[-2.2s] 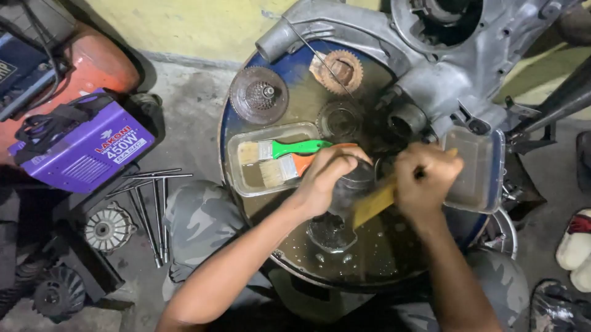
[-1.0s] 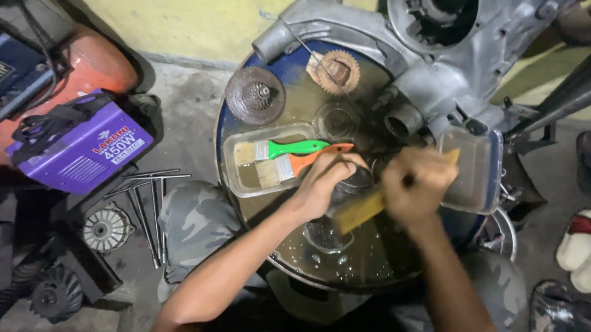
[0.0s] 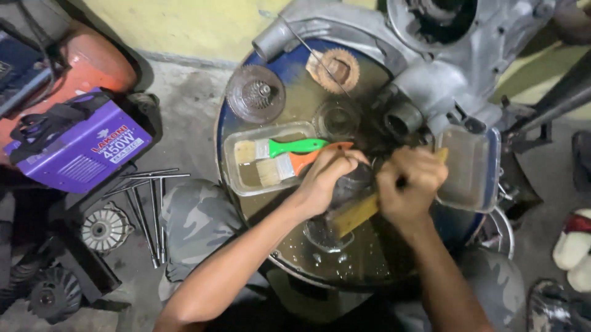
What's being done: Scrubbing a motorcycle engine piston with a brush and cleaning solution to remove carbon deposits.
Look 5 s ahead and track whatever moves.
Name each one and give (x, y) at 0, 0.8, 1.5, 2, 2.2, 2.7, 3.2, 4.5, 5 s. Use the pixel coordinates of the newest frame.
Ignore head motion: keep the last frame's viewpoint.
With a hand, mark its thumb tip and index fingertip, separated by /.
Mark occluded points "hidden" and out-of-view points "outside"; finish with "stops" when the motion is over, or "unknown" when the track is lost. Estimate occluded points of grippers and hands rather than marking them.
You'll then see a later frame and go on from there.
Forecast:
metal engine piston: (352, 181) (350, 187) (339, 169) (340, 154) (338, 156) (344, 151) (352, 179) (348, 174) (290, 119)
wooden-handled wire brush: (374, 203) (391, 189) (447, 157) (420, 136) (417, 140) (412, 156) (401, 170) (409, 171) (393, 173)
left hand: (354, 162)/(367, 164) (354, 163)/(368, 164) (319, 114)/(349, 146) (362, 164)/(348, 132) (349, 146)/(345, 126) (360, 165)/(352, 126) (370, 188)/(365, 169) (362, 189)/(361, 166) (315, 121)/(301, 100)
right hand: (399, 151)/(398, 176) (383, 173)/(386, 192) (467, 124)/(476, 159) (423, 130)/(424, 136) (416, 139)/(419, 136) (415, 138)/(408, 155) (412, 144)/(417, 163) (421, 142)/(428, 168) (381, 186)/(385, 168)

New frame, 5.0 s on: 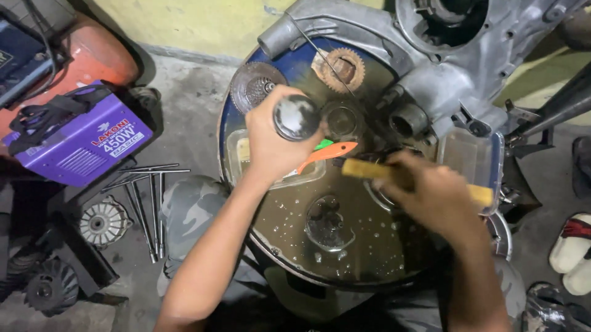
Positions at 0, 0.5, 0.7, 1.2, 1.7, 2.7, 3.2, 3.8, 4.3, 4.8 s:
metal engine piston: (296, 118) (310, 127) (319, 135) (336, 141) (335, 135) (358, 157) (347, 150) (360, 171) (365, 179) (364, 180)
wooden-handled wire brush: (397, 176) (387, 178) (404, 188) (388, 152) (386, 147) (386, 159) (384, 167) (408, 173) (396, 190) (395, 194)
left hand: (321, 121)/(308, 99) (331, 132)/(320, 111) (332, 148)/(331, 122) (363, 153)/(346, 133) (358, 150)/(347, 128) (377, 177)/(372, 156) (369, 173)/(366, 148) (376, 190)/(375, 166) (380, 203)/(381, 176) (377, 206)/(382, 177)
right hand: (384, 188)/(389, 170) (371, 186)/(372, 171) (401, 200)/(399, 177) (374, 167)/(393, 185) (380, 158)/(388, 137) (381, 146)/(388, 149) (384, 151)/(387, 158) (418, 145)/(417, 154) (406, 157)/(416, 176) (406, 161)/(418, 184)

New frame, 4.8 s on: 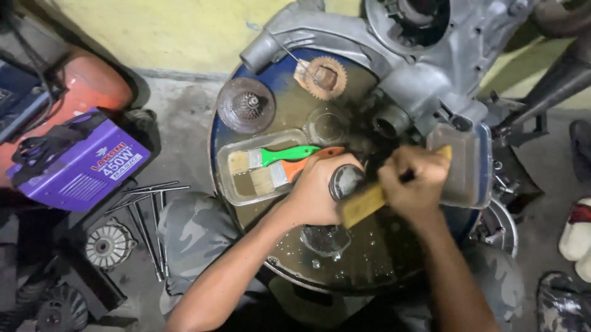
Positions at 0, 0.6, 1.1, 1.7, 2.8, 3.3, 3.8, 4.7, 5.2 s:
metal engine piston: (347, 183) (349, 188) (343, 182) (349, 166) (331, 136) (341, 152) (338, 119) (340, 128) (335, 125)
wooden-handled wire brush: (381, 194) (410, 172) (406, 173) (403, 160) (389, 146) (393, 135) (375, 134) (350, 122) (353, 133)
left hand: (362, 207)/(364, 178) (363, 211)/(364, 181) (354, 204)/(357, 171) (358, 186)/(357, 159) (345, 151)/(341, 124) (360, 160)/(357, 144) (349, 140)/(343, 115) (352, 151)/(336, 133) (341, 147)/(319, 115)
right hand: (388, 159)/(402, 181) (420, 143)/(433, 163) (414, 146)/(427, 162) (411, 131)/(422, 157) (382, 157)/(394, 131) (353, 166)/(400, 121) (384, 153)/(385, 117) (351, 153)/(352, 117) (356, 164)/(357, 128)

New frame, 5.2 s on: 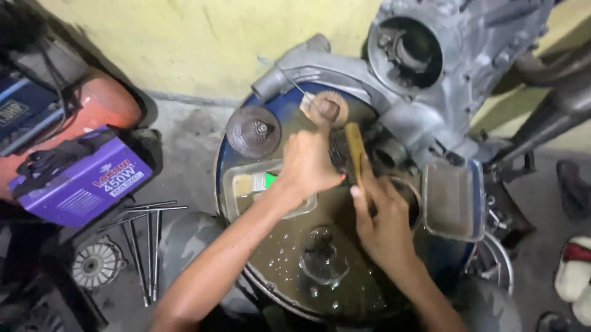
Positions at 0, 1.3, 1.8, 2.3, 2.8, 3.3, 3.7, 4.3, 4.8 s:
metal engine piston: (340, 152) (335, 161) (328, 157) (318, 139) (327, 148) (337, 174) (337, 168) (347, 178) (347, 189)
wooden-handled wire brush: (358, 161) (364, 167) (350, 174) (376, 224) (342, 225) (364, 184) (361, 169) (387, 166) (374, 193)
left hand: (345, 173)/(325, 142) (341, 176)/(347, 154) (333, 179)/(330, 154) (339, 157)/(320, 129) (349, 168)/(329, 138) (347, 189)/(352, 166) (350, 184)/(339, 166) (360, 190)/(347, 180) (359, 214)/(361, 186)
right hand: (359, 190)/(362, 157) (362, 199)/(375, 162) (349, 208)/(355, 168) (395, 253)/(382, 218) (352, 251)/(346, 218) (381, 207)/(376, 179) (372, 190)/(371, 180) (405, 157)/(403, 170) (384, 175)/(389, 191)

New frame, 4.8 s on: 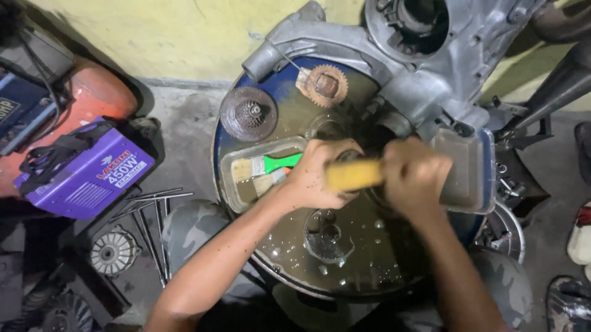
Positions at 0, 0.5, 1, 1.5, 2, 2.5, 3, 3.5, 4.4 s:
metal engine piston: (347, 171) (344, 173) (341, 168) (344, 167) (354, 184) (352, 184) (354, 184) (354, 181) (355, 188)
wooden-handled wire brush: (377, 172) (379, 175) (375, 185) (397, 167) (403, 176) (403, 178) (395, 187) (382, 202) (401, 177)
left hand: (361, 195)/(361, 167) (360, 193)/(359, 169) (354, 189)/(354, 162) (371, 181)/(361, 164) (365, 206)/(371, 174) (361, 208)/(367, 174) (360, 206)/(370, 177) (366, 193)/(372, 174) (368, 207)/(370, 176)
right hand: (386, 152)/(392, 169) (393, 154)/(389, 175) (391, 161)/(383, 180) (415, 144)/(406, 159) (409, 146)/(414, 165) (387, 180)/(383, 182) (414, 150)/(406, 172) (395, 166)/(388, 172) (417, 144)/(409, 160)

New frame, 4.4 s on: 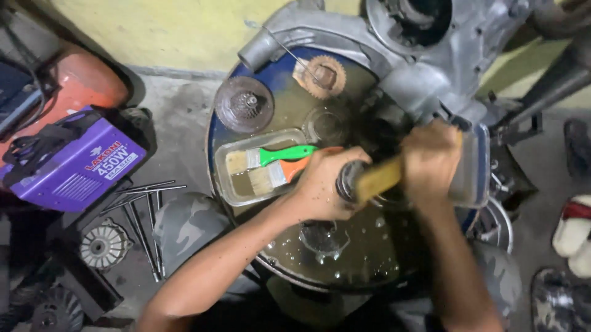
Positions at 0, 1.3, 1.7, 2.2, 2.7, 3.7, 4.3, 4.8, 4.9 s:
metal engine piston: (352, 181) (350, 174) (342, 167) (353, 175) (351, 189) (347, 195) (347, 195) (351, 188) (350, 193)
wooden-handled wire brush: (397, 170) (375, 182) (404, 159) (380, 179) (391, 167) (372, 191) (378, 183) (374, 189) (393, 165)
left hand: (365, 200)/(368, 169) (363, 188)/(355, 169) (353, 189)/(351, 153) (357, 200)/(364, 168) (347, 212)/(351, 183) (348, 217)/(356, 175) (344, 214)/(346, 179) (350, 224)/(347, 191) (346, 219)/(343, 193)
right hand: (414, 136)/(406, 152) (385, 146)/(386, 169) (414, 135)/(417, 160) (386, 145)/(392, 169) (399, 137)/(401, 155) (376, 157)/(383, 174) (384, 145)/(389, 169) (379, 150)/(389, 178) (411, 134)/(402, 149)

